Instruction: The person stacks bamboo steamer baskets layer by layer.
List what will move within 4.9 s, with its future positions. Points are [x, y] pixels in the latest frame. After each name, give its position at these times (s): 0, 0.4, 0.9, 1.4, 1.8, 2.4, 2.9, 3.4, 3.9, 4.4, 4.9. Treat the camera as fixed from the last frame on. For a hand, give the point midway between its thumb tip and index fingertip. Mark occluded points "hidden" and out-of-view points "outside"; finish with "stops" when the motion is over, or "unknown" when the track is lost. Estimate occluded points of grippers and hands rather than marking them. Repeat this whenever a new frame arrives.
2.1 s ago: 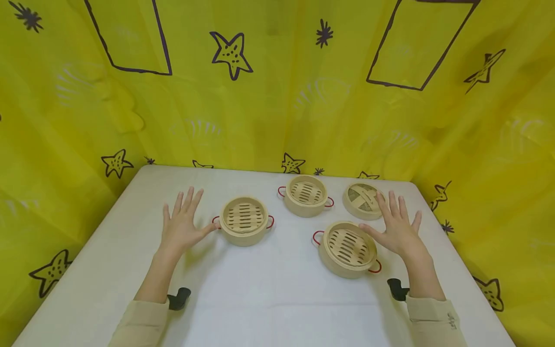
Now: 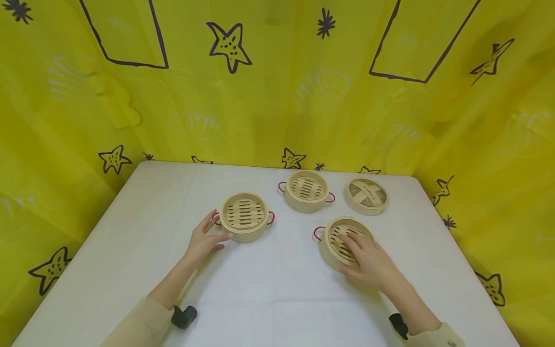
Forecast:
bamboo steamer basket with red handles: [347, 244] [347, 244] [348, 243] [348, 243] [348, 243] [345, 236] [336, 227] [324, 218] [308, 208] [295, 203] [277, 200]
right hand: [344, 252] [345, 257] [346, 261] [346, 265] [346, 263] [343, 256] [336, 248] [324, 238] [308, 229] [295, 224] [278, 219]

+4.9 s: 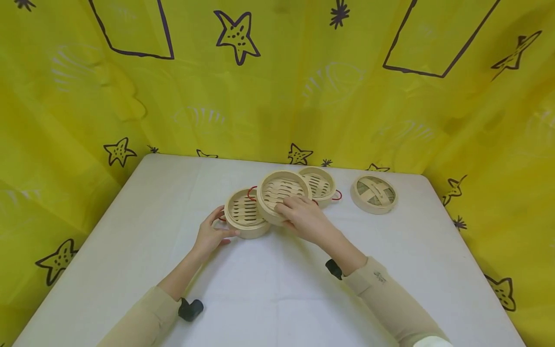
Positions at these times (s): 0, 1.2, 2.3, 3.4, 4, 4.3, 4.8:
bamboo steamer basket with red handles: [284, 198] [257, 196] [251, 201] stops
right hand: [285, 217] [258, 217] [251, 221] [251, 222] [251, 220] [251, 217] [261, 213]

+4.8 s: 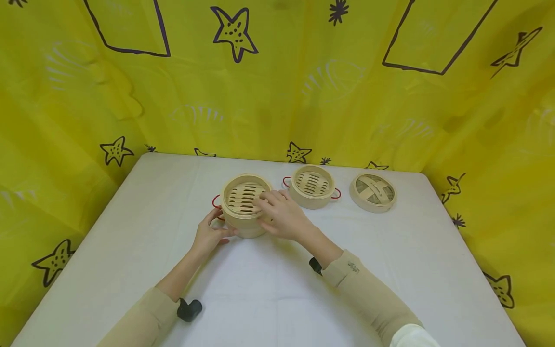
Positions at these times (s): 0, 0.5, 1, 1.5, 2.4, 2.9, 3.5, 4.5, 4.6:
right hand: [260, 212] [274, 206] [288, 203] [298, 199] [309, 194] stops

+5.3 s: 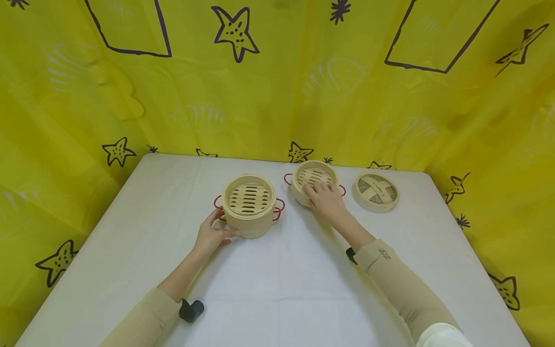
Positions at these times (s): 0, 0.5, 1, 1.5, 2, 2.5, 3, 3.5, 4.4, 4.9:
bamboo steamer basket with red handles: [315, 183] [313, 179] [309, 178] [306, 174] [301, 172] [295, 171] [287, 172] [277, 174] [260, 179] [253, 182]
right hand: [311, 195] [310, 191] [306, 191] [303, 188] [297, 187] [291, 187] [284, 187] [273, 190] [255, 195] [250, 199]

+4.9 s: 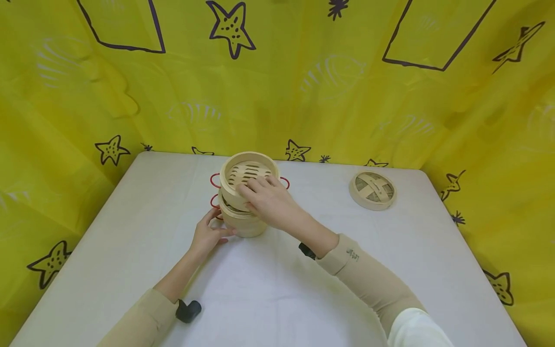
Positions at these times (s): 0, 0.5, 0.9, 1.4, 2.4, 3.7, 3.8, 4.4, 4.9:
right hand: [247, 198] [244, 201] [242, 202] [242, 204] [241, 204] [254, 200] [257, 199] [284, 192] [309, 187]

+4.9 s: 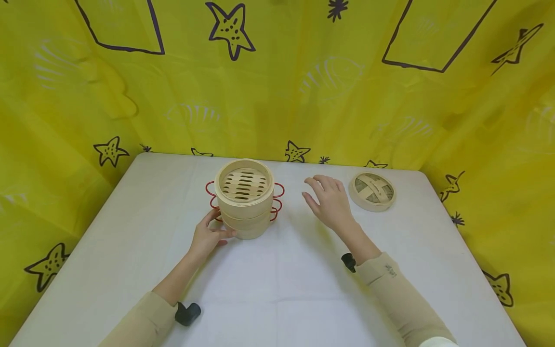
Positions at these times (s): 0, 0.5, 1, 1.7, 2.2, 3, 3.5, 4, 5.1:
right hand: [309, 188] [331, 180] [346, 179] [362, 183] [372, 185] [381, 183] stops

